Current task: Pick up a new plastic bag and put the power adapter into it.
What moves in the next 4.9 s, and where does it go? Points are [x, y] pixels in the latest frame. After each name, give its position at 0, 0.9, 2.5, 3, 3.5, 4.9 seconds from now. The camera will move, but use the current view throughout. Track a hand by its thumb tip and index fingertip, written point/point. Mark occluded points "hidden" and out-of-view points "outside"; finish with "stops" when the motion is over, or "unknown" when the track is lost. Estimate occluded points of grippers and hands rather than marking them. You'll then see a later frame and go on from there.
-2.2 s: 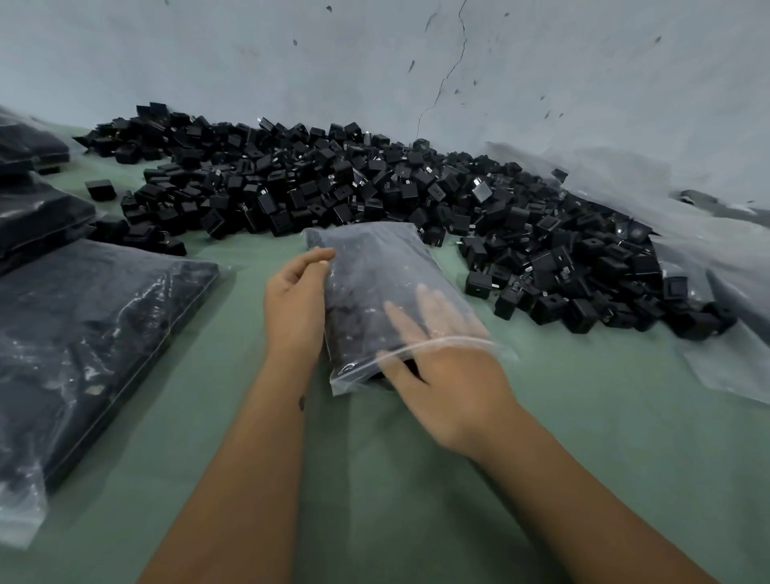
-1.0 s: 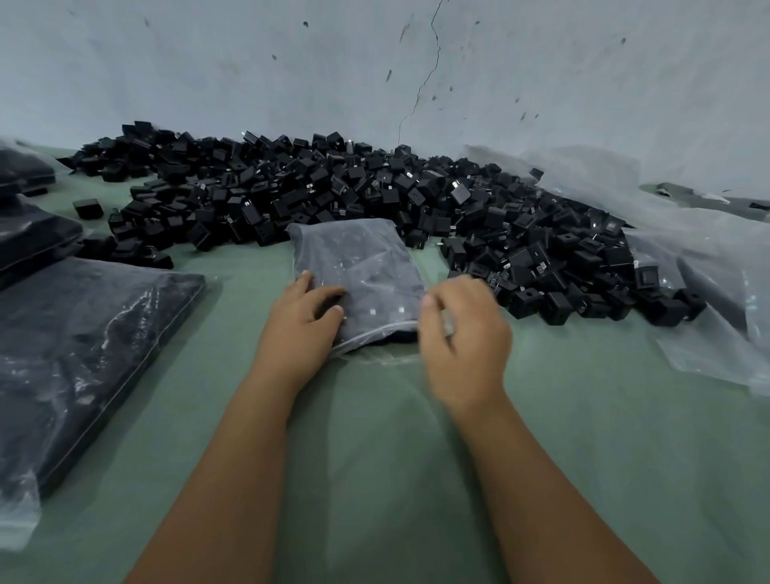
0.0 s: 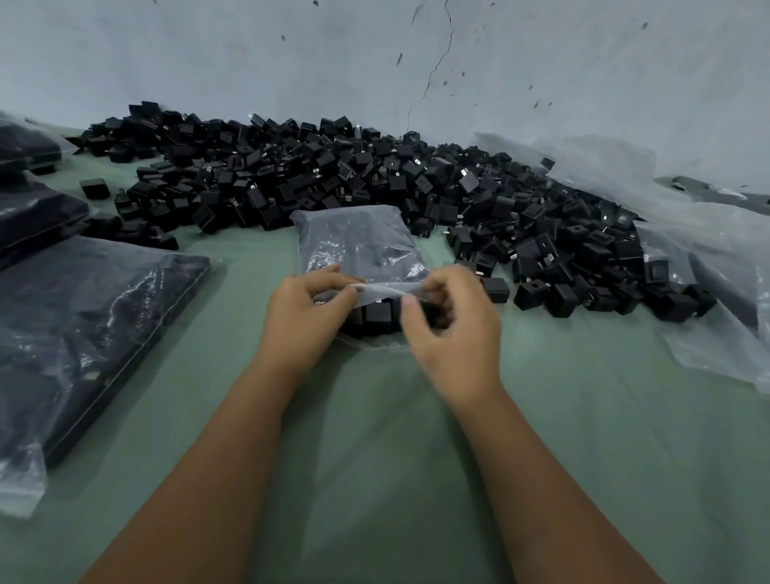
black power adapter: [431, 311] [381, 302] hidden hidden hidden hidden
black power adapter: [494, 289] [494, 289] [494, 289] [494, 289] [494, 289] [395, 317]
left hand: [353, 291]/[369, 285] [359, 298]/[373, 292] [351, 286]/[366, 265] [353, 284]/[368, 264] [351, 291]/[363, 267] [344, 288]/[370, 291]
right hand: [405, 294]/[418, 291] [390, 306]/[403, 332] unknown

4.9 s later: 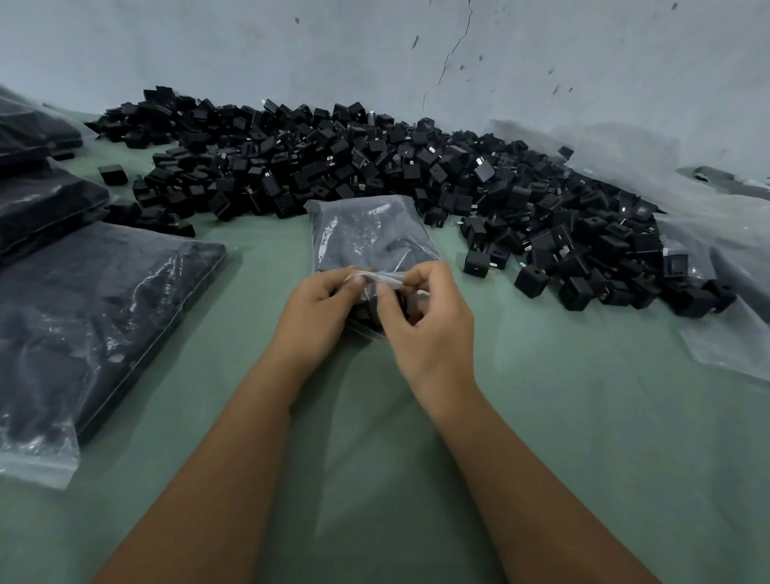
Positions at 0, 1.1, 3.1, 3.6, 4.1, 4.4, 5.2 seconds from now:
black power adapter: [410, 307] [383, 289] hidden hidden hidden hidden hidden
black power adapter: [531, 281] [531, 281] [531, 281] [531, 281] [531, 281] [528, 280] [431, 297]
left hand: [359, 277]/[385, 281] [363, 269]/[377, 259] [375, 261]/[380, 256] [373, 261]/[379, 258] [368, 263]/[374, 270] [367, 263]/[362, 285] [364, 265]/[361, 290]
right hand: [380, 285]/[400, 289] [397, 298]/[397, 298] unknown

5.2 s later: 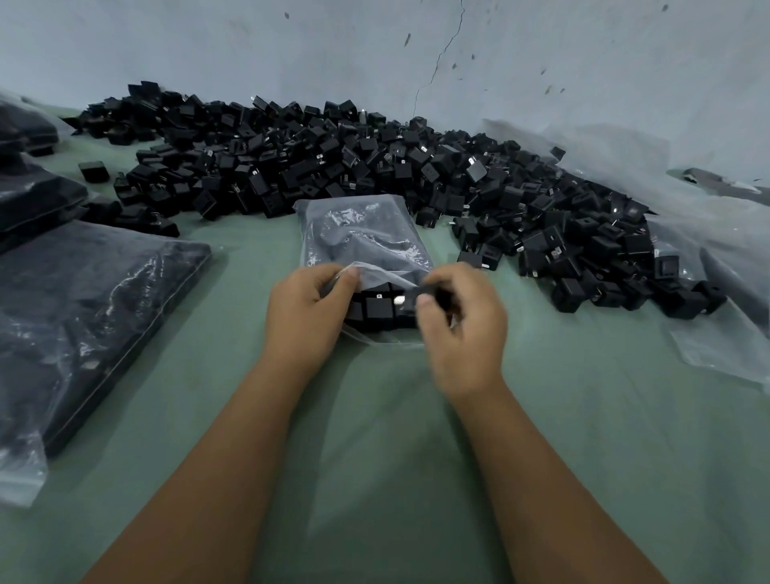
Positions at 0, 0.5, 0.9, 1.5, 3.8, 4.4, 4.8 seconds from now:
black power adapter: [421, 300] [374, 286] [380, 287] hidden hidden hidden hidden
left hand: [352, 266]/[350, 292] [352, 261]/[363, 250] [352, 259]/[360, 258] [360, 258]/[366, 249] [362, 261]/[370, 267] [354, 266]/[355, 295] [354, 265]/[358, 292]
right hand: [423, 293]/[423, 285] [376, 299]/[387, 293] [361, 316]/[365, 311] [365, 274]/[362, 285] [360, 299]/[354, 290] [499, 276]/[491, 235] [461, 273]/[461, 260]

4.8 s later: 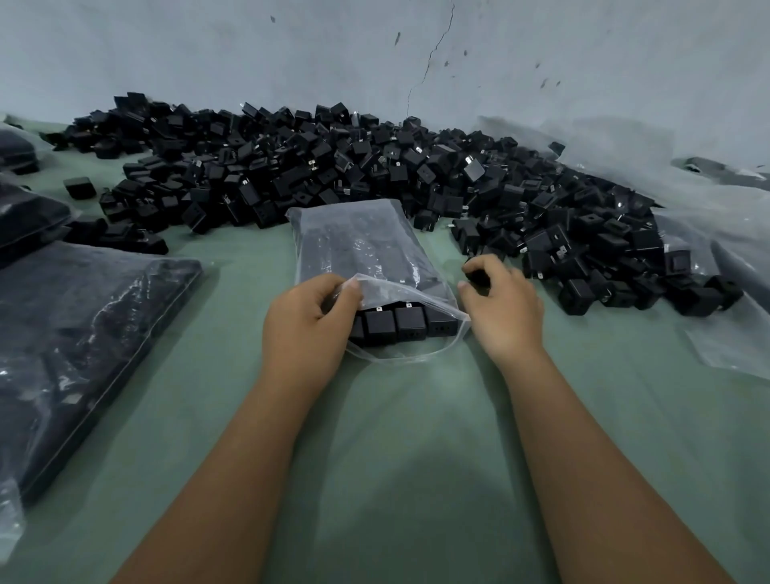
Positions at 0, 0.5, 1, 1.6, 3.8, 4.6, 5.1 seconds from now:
clear zip bag of adapters: [371, 272] [368, 271] [362, 264] [361, 255] [362, 249] [372, 265] [370, 266]
black power adapter: [478, 279] [510, 278] [422, 296] [385, 310] hidden hidden hidden
black power adapter: hidden [492, 255] [492, 255] [492, 255] [492, 255] [499, 283] [495, 283]
left hand: [350, 278]/[356, 305] [351, 278]/[352, 307] [349, 280]/[358, 304] [348, 279]/[364, 288] [348, 269]/[362, 273] [345, 276]/[351, 301] [346, 276]/[352, 302]
right hand: [464, 279]/[462, 265] [484, 255]/[517, 258] [400, 295]/[413, 277] [379, 302]/[398, 314] [357, 312]/[351, 295] [485, 300]/[503, 249] [498, 282]/[497, 269]

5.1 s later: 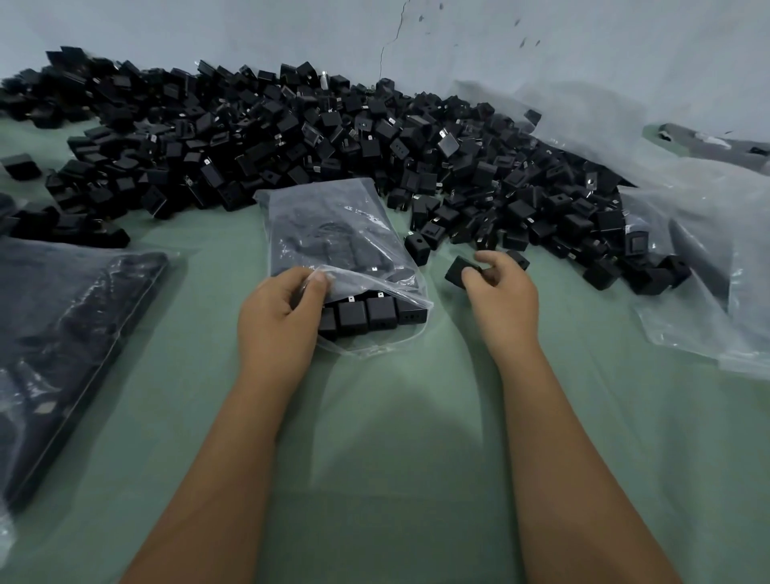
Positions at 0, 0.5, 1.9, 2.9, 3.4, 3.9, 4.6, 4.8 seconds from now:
clear zip bag of adapters: [340, 260] [342, 260] [332, 246] [331, 246] [328, 244] [332, 249] [340, 266] [338, 268]
black power adapter: [463, 272] [472, 281] [361, 297] hidden hidden hidden hidden hidden
black power adapter: [516, 260] [516, 260] [516, 260] [516, 260] [516, 260] [516, 260] [516, 260] [476, 262]
left hand: [316, 272]/[324, 295] [316, 273]/[323, 297] [325, 271]/[336, 278] [331, 274]/[342, 277] [329, 273]/[341, 274] [323, 270]/[335, 277] [308, 285]/[328, 283] [306, 285]/[330, 282]
right hand: [467, 269]/[466, 255] [460, 281]/[470, 251] [331, 318]/[343, 275] unknown

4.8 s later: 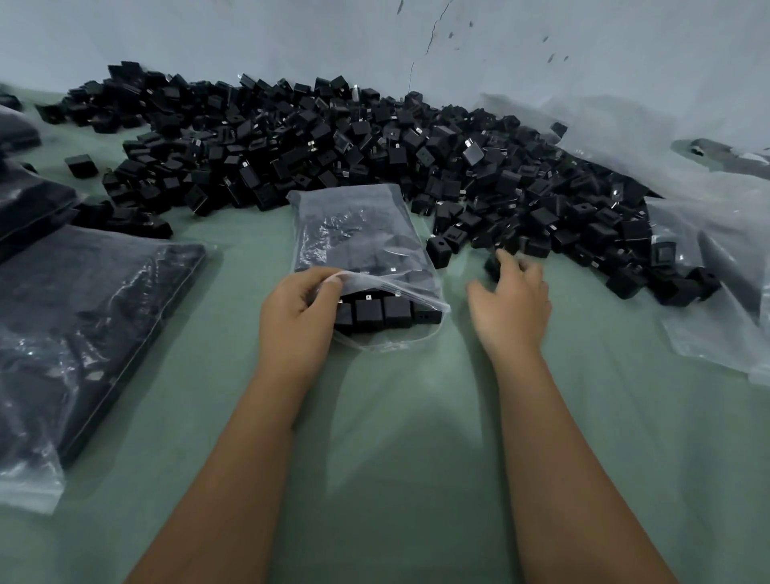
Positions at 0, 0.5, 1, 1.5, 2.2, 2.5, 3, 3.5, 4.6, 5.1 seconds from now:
clear zip bag of adapters: [363, 263] [364, 261] [364, 262] [358, 251] [362, 251] [361, 251] [354, 249] [355, 247] [362, 261] [362, 262]
black power adapter: [497, 266] [454, 275] [455, 280] [360, 310] [360, 296] hidden hidden hidden hidden hidden
black power adapter: [438, 252] [438, 252] [438, 252] [438, 252] [438, 252] [438, 252] [438, 252] [438, 252] [479, 250] [456, 274]
left hand: [332, 277]/[355, 276] [333, 277]/[354, 277] [333, 296]/[363, 278] [338, 276]/[361, 276] [339, 275]/[358, 276] [349, 271]/[362, 260] [350, 271]/[364, 261] [342, 267]/[359, 257] [332, 271]/[340, 289] [332, 269]/[340, 289]
right hand: [479, 278]/[501, 245] [477, 292]/[475, 253] [469, 275]/[463, 259] [388, 304]/[377, 288] [361, 318]/[364, 324] [352, 311]/[345, 295] unknown

